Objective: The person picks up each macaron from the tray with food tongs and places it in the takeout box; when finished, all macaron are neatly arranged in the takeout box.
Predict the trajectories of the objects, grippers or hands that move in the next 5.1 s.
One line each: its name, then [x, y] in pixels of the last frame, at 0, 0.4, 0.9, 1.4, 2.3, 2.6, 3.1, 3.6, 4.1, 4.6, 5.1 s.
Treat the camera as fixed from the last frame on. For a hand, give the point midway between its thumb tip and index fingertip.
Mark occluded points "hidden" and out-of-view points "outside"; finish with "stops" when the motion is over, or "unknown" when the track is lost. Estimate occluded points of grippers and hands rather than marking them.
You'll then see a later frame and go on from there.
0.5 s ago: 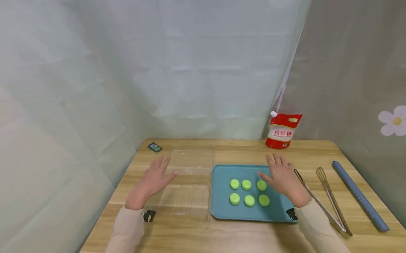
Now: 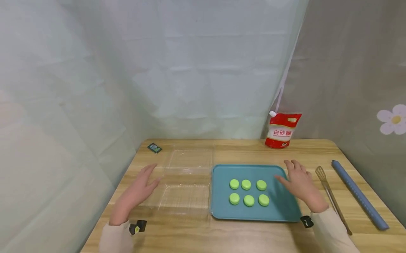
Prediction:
metal food tongs: [329, 197] [329, 197] [329, 197] [329, 197] [319, 191] [316, 189] [316, 188] [307, 187] [296, 185] [288, 188] [283, 189]
left hand: [150, 172] [141, 179] [140, 186] [143, 189] [145, 193] [146, 195] stops
right hand: [274, 170] [289, 175] [307, 186] [313, 196] [319, 200] [318, 194] [319, 192] [312, 198] [302, 201] [295, 203] [291, 203]

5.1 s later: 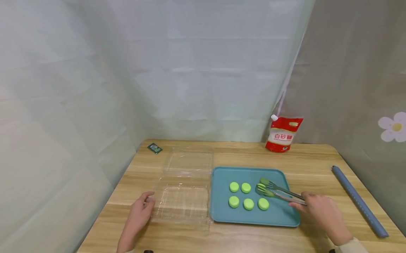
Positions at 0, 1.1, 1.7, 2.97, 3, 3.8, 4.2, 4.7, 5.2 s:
metal food tongs: [285, 195] [281, 185] [268, 177] [225, 170] [224, 170] [198, 178] [195, 180] [194, 182] [194, 184]
green macaron: [261, 188] [257, 179] [244, 173] [202, 168] [201, 168] [175, 180] [174, 182] [174, 185] [174, 187]
right hand: [291, 207] [288, 198] [274, 189] [234, 179] [234, 179] [206, 185] [203, 187] [202, 189] [200, 191]

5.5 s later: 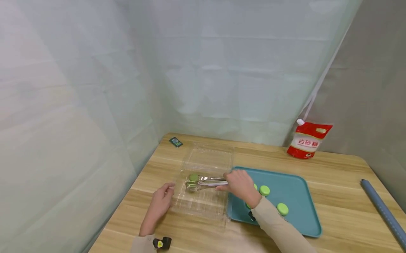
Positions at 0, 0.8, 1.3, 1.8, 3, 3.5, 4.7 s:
metal food tongs: [213, 181] [213, 181] [222, 181] [232, 178] [261, 181] [271, 185] [288, 198]
right hand: [217, 189] [218, 189] [226, 190] [236, 189] [265, 195] [275, 199] [292, 211]

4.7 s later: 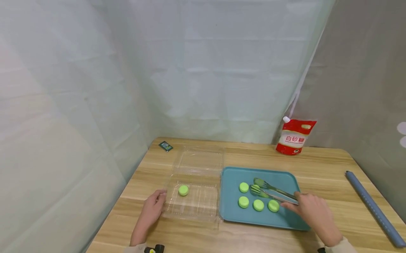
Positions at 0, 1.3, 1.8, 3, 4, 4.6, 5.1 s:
metal food tongs: [279, 194] [274, 183] [262, 178] [225, 179] [216, 185] stops
green macaron: [256, 189] [251, 174] [239, 171] [202, 176] [196, 186] [196, 188] [195, 191]
right hand: [283, 207] [282, 196] [270, 192] [232, 190] [220, 194] stops

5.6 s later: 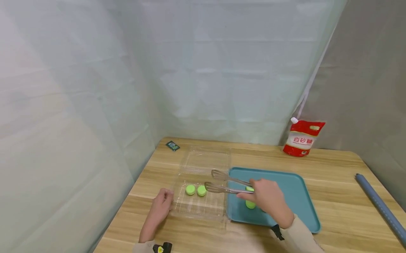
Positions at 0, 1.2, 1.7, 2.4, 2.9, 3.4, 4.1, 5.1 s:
metal food tongs: [235, 186] [266, 189] [269, 191] [272, 192] [273, 191] [273, 188] [268, 179] [242, 177]
green macaron: [249, 188] [249, 188] [249, 188] [249, 188] [253, 187] [253, 183] [244, 172] [219, 173]
right hand: [239, 196] [271, 201] [276, 203] [279, 205] [280, 204] [281, 201] [277, 193] [252, 190]

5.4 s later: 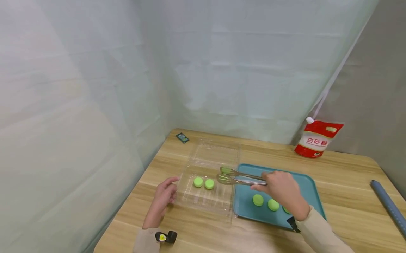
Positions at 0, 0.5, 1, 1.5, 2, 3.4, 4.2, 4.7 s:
metal food tongs: [246, 179] [242, 181] [241, 182] [240, 182] [239, 183] [264, 181] [280, 196] [283, 203]
green macaron: [225, 175] [224, 180] [223, 182] [223, 185] stops
right hand: [254, 190] [248, 191] [246, 191] [245, 191] [244, 192] [271, 197] [286, 211] [291, 217]

